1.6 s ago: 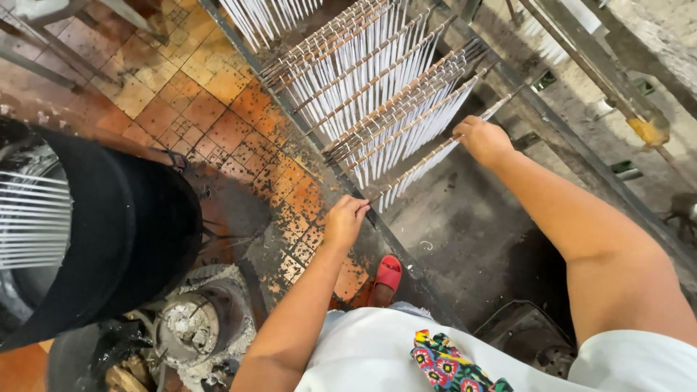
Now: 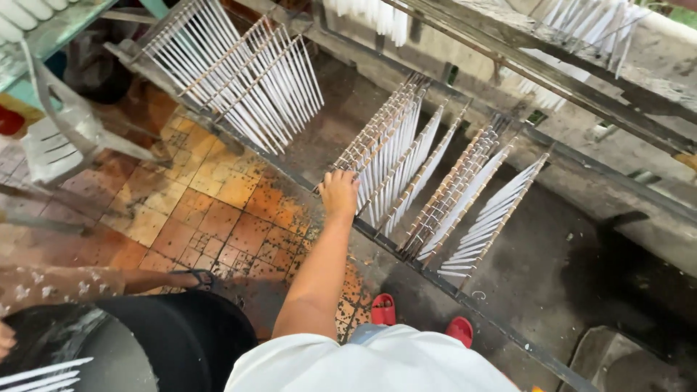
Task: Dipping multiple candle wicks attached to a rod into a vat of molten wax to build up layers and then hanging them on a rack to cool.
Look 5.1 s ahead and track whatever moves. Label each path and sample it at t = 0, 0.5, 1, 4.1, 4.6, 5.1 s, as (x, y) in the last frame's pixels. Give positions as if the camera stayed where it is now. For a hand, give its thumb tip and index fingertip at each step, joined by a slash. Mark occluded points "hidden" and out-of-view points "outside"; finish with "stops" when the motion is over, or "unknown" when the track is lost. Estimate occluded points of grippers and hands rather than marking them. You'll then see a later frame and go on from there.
wooden rod with white candles: (368, 136) (378, 135) (400, 107) outside outside outside
left hand: (360, 181)/(355, 175) (364, 180)/(360, 177) (345, 130)/(337, 124) outside outside outside

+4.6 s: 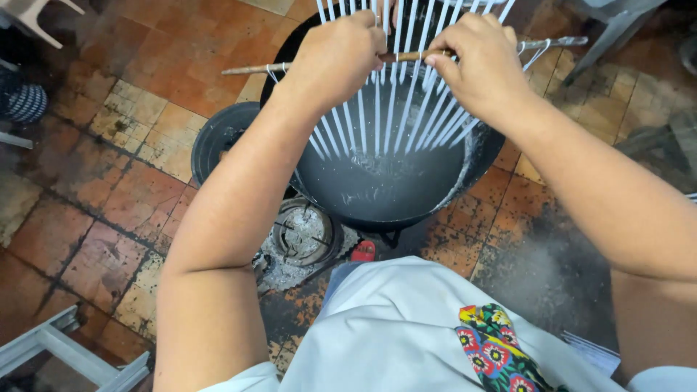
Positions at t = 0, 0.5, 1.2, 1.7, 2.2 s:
wooden rod with white candles: (401, 93) (385, 131) (386, 127) (386, 131) (382, 89)
left hand: (379, 61)/(374, 56) (369, 122)/(363, 116) (371, 119)/(376, 117) (371, 127)/(372, 126) (365, 87)/(362, 80)
right hand: (425, 58)/(432, 56) (407, 122)/(408, 112) (470, 260)/(475, 253) (462, 252)/(467, 243) (451, 116)/(452, 107)

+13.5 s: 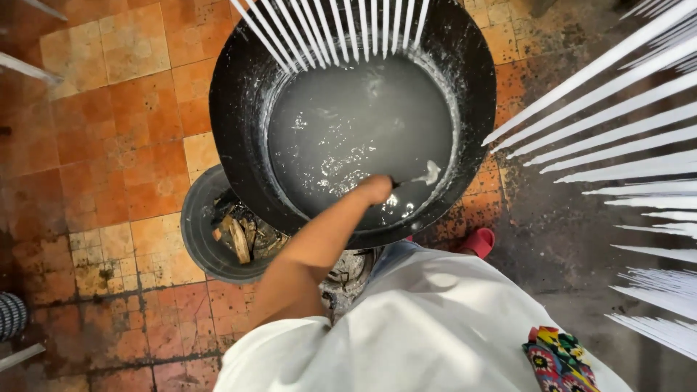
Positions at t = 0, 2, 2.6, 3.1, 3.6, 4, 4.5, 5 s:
wooden rod with white candles: hidden hidden hidden (368, 114) (380, 147) (354, 125) (347, 115) (343, 109)
white wax-coated ladle: (414, 180) (208, 277) (286, 354) (254, 322) (233, 283) (214, 264) (214, 247) (215, 248)
left hand: (387, 193)/(383, 197) (277, 289)/(268, 282) (316, 349)/(310, 344) (305, 323)/(308, 315) (283, 292)/(281, 284) (261, 270)/(257, 264) (257, 257)/(257, 249) (257, 259)/(257, 253)

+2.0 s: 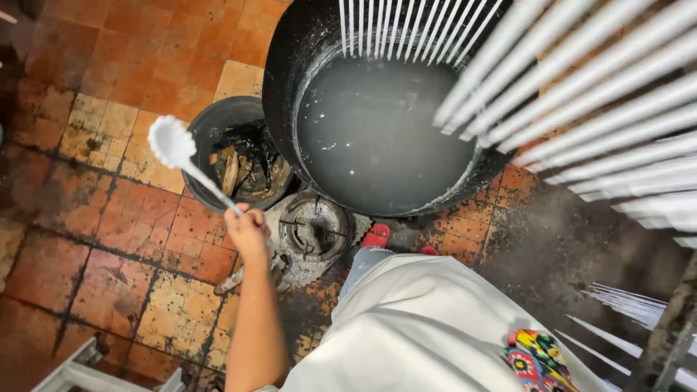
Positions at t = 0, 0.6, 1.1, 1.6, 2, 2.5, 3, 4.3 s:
wooden rod with white candles: hidden hidden (408, 84) (400, 134) (386, 112) (382, 104) (381, 99) (391, 70)
white wax-coated ladle: (194, 170) (226, 278) (216, 226) (214, 185) (204, 164) (210, 151) (210, 154) (167, 191)
left hand: (248, 213)/(243, 203) (255, 287)/(251, 281) (260, 251)/(265, 246) (254, 216)/(255, 209) (242, 191)/(241, 185) (244, 180)/(247, 173) (242, 183)/(245, 177) (219, 223)/(221, 215)

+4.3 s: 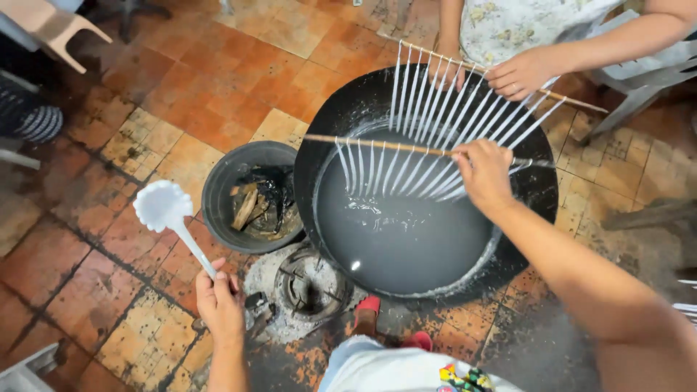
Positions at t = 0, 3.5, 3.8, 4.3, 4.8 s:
wooden rod with white candles: (419, 166) (441, 186) (421, 226) (412, 212) (411, 190)
white wax-coated ladle: (183, 231) (267, 192) (265, 192) (265, 197) (264, 198)
left hand: (221, 272)/(226, 264) (302, 212)/(297, 207) (303, 211)/(295, 207) (300, 216)/(293, 212) (301, 220)/(296, 216)
right hand: (454, 155)/(453, 156) (531, 147)/(533, 143) (469, 221)/(472, 220) (441, 199)/(444, 199) (433, 184)/(434, 182)

